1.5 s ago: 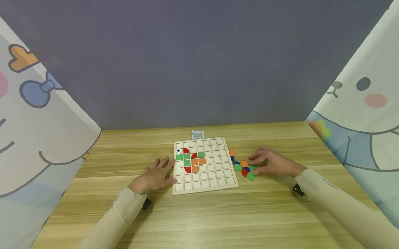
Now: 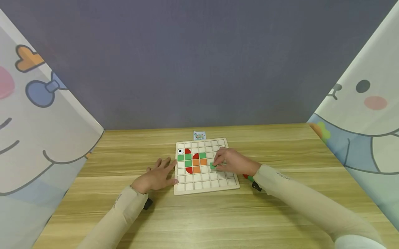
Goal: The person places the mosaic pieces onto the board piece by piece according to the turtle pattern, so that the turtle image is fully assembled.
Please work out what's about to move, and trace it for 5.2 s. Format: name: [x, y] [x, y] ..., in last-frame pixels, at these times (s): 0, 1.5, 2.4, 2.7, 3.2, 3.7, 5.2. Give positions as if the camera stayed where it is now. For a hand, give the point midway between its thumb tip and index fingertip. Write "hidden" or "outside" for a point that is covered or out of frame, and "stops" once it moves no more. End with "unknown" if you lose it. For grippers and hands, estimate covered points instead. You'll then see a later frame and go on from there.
green square tile: [213, 167] [204, 169] stops
orange square tile: hidden hidden [237, 152] [239, 152] [225, 152] [212, 154] [210, 155]
right hand: [214, 171] [219, 160] [240, 155] [241, 156] [226, 157] [212, 159] [242, 173]

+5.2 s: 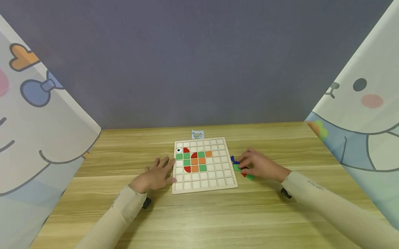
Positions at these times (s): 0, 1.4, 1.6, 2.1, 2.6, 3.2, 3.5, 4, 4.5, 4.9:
green square tile: [236, 167] [238, 159] [237, 158] [214, 161] [209, 160] stops
right hand: [241, 172] [242, 166] [240, 163] [216, 164] [210, 166] [212, 162] [228, 158] [253, 168] [253, 166] [248, 164]

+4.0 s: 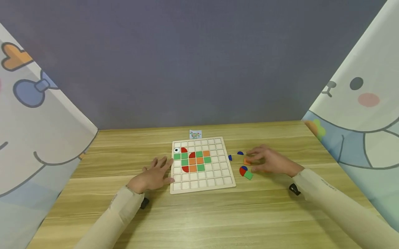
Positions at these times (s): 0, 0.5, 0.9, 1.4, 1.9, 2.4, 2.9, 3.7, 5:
orange square tile: [247, 161] [248, 159] [243, 158] [217, 167] [209, 167] stops
red quarter-circle tile: [242, 172] [242, 172] [242, 172] [242, 172] [242, 172] [242, 172] [242, 172] [242, 172] [242, 163]
right hand: [251, 168] [251, 166] [246, 163] [219, 172] [209, 172] [209, 171] [210, 173] [236, 160] [245, 167]

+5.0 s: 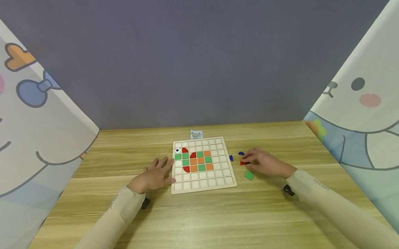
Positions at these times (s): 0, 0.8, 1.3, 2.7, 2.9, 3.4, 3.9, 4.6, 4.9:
red quarter-circle tile: [243, 163] [230, 154] [214, 152] stops
orange square tile: [264, 167] [264, 167] [264, 167] [264, 167] [264, 167] [264, 167] [264, 167] [257, 162] [234, 158]
right hand: [245, 167] [231, 159] [215, 157] [233, 154] [240, 157] [250, 167] [264, 172] [257, 166] [232, 162]

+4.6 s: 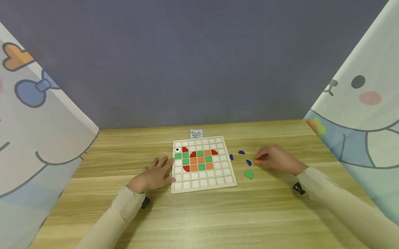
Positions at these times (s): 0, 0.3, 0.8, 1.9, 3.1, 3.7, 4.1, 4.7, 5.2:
orange square tile: [257, 161] [234, 158] [216, 158] stops
green square tile: [249, 174] [249, 174] [249, 174] [249, 174] [236, 165] [216, 165] stops
right hand: [257, 165] [233, 161] [215, 163] [248, 166] [239, 171] [219, 170] [223, 165] [235, 161] [235, 162]

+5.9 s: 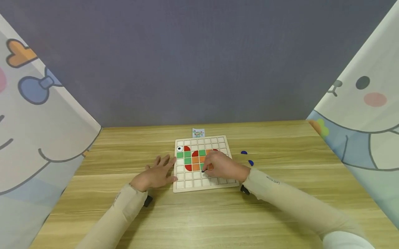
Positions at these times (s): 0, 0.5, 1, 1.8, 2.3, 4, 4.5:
blue semicircle tile: [203, 171] [195, 176] stops
blue semicircle tile: [244, 152] [244, 152] [244, 152] [244, 152] hidden [221, 173] [221, 175]
right hand: [204, 176] [194, 181] [199, 173] [201, 175] [228, 164] [220, 178] [220, 179]

